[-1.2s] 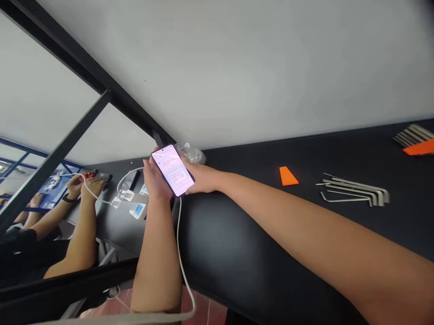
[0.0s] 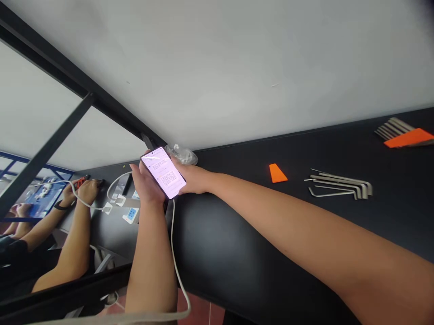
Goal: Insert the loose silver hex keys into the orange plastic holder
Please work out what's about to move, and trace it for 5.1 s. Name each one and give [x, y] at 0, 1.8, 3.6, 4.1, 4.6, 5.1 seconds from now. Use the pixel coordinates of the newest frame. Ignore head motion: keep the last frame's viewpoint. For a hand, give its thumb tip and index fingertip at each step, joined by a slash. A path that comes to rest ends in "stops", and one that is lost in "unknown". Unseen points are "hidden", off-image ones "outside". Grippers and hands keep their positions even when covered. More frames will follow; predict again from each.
smartphone: [163, 173] [167, 151] [181, 177] stops
left hand: [130, 163]/[150, 151] [147, 145]/[143, 132] unknown
right hand: [176, 196]/[165, 155] [166, 144]/[167, 135] unknown

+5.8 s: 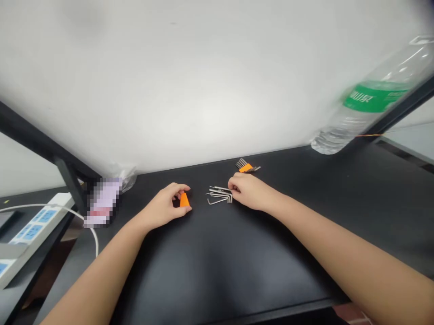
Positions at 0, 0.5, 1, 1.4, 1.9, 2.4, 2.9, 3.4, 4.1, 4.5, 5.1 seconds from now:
orange plastic holder: [184, 200] [201, 193] [227, 184] [186, 195] [190, 198] [194, 192] [198, 195] [198, 199] stops
large silver hex key: [220, 194] [220, 194] [220, 194] [220, 194] [220, 194] [213, 197] [210, 201] [210, 203] [209, 210] stops

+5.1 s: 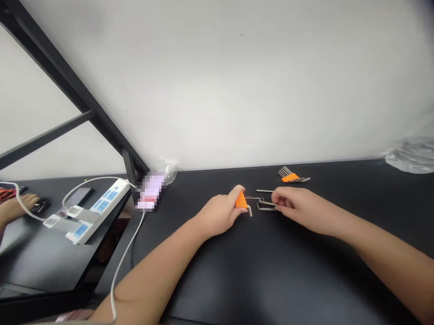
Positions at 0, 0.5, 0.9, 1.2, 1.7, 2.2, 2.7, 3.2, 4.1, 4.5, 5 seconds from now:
large silver hex key: [250, 209] [251, 210] [251, 213] [252, 213] [251, 214] [249, 216] [251, 217] [250, 215] [252, 216] [240, 205] [245, 207]
silver hex key: [269, 203] [260, 207] [259, 207] [260, 208] [259, 208] [260, 210] [255, 212] [252, 209] [255, 209] hidden hidden
left hand: [246, 209]/[245, 193] [248, 211]/[246, 192] [249, 214]/[247, 194] [249, 214]/[247, 195] [249, 214]/[251, 197] [249, 215]/[252, 194] [251, 215]/[253, 196] [248, 214]/[255, 195] [248, 212]/[257, 197] [236, 201]/[239, 186] [241, 204]/[245, 188]
right hand: [280, 207]/[279, 208] [267, 209]/[263, 214] [267, 209]/[262, 214] [268, 210]/[258, 212] [268, 210]/[258, 212] [267, 213]/[258, 216] [259, 213]/[255, 217] [258, 213]/[258, 217] [260, 213]/[255, 208] [280, 198]/[276, 198] [287, 194]/[287, 195]

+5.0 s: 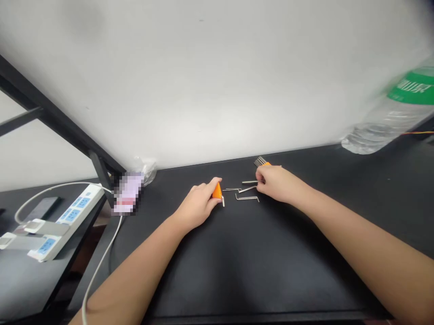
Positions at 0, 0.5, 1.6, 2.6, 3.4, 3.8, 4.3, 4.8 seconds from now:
orange plastic holder: [217, 191] [218, 192] [220, 194] [221, 195] [221, 197] [221, 196] [222, 196] [224, 198]
large silver hex key: [223, 201] [225, 202] [227, 204] [228, 205] [230, 206] [228, 205] [230, 205] [232, 208]
silver hex key: [248, 189] [232, 192] [233, 195] [232, 198] [244, 191] [250, 193] [233, 194] [235, 196]
left hand: [219, 199]/[222, 183] [221, 200]/[223, 184] [224, 202]/[226, 187] [225, 203]/[227, 190] [228, 204]/[229, 187] [226, 203]/[228, 187] [227, 203]/[229, 186] [231, 206]/[231, 190]
right hand: [261, 184]/[261, 185] [245, 193]/[239, 199] [248, 195]/[239, 200] [247, 199]/[239, 204] [252, 193]/[247, 192] [263, 193]/[262, 194] [246, 193]/[239, 197] [248, 197]/[238, 202]

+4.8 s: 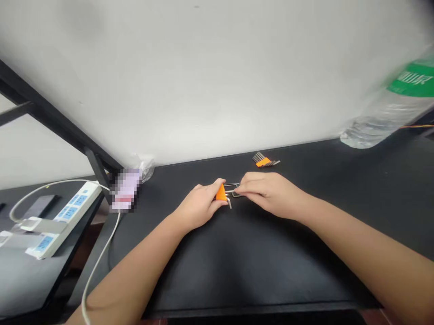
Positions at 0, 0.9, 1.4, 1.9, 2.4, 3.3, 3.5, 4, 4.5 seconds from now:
thin silver hex key: hidden hidden hidden hidden [243, 192] [231, 186] [229, 186] [229, 187] [231, 195]
left hand: [227, 201]/[227, 185] [226, 200]/[227, 184] [226, 199]/[227, 182] [228, 202]/[229, 184] [225, 200]/[229, 182] [226, 201]/[225, 181] [226, 200]/[225, 182] [225, 201]/[227, 185] [227, 206]/[230, 195]
right hand: [244, 192]/[234, 197] [242, 194]/[233, 184] [240, 186]/[237, 190] [234, 190]/[232, 190] [250, 195]/[249, 195] [241, 187]/[234, 192] [241, 188]/[232, 192] [240, 187]/[232, 192] [237, 196]/[232, 197]

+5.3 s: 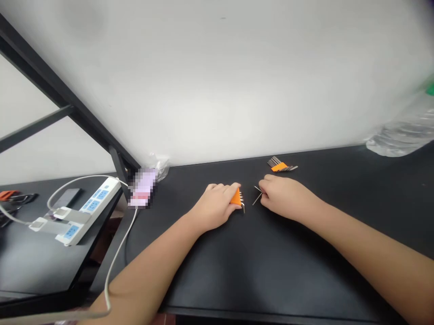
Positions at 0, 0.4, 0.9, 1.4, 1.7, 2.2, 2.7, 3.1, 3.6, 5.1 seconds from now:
orange plastic holder: [236, 198] [236, 197] [236, 196] [238, 195] [239, 194] [240, 195] [243, 199] [239, 196] [240, 200] [243, 204]
large silver hex key: [243, 208] [243, 208] [244, 207] [246, 206] [247, 206] [247, 208] [252, 212] [247, 208] [250, 212] [253, 218]
small silver hex key: [257, 200] [254, 193] [249, 187] [246, 186] [247, 183] [248, 184] [250, 192] hidden hidden hidden
tiny silver hex key: [258, 189] [258, 189] hidden hidden hidden hidden hidden [258, 187] [257, 194] [258, 201]
left hand: [240, 205]/[242, 189] [240, 205]/[241, 189] [241, 205]/[242, 189] [244, 205]/[246, 191] [246, 204]/[249, 188] [247, 205]/[250, 187] [250, 210]/[252, 190] [244, 206]/[246, 184] [246, 211]/[246, 193] [248, 218]/[251, 195]
right hand: [268, 193]/[270, 197] [266, 193]/[268, 192] [255, 187]/[254, 186] [256, 182]/[254, 184] [258, 184]/[254, 184] [260, 184]/[254, 184] [251, 192]/[255, 194] [268, 197]/[268, 199] [270, 207]/[267, 206] [272, 212]/[271, 210]

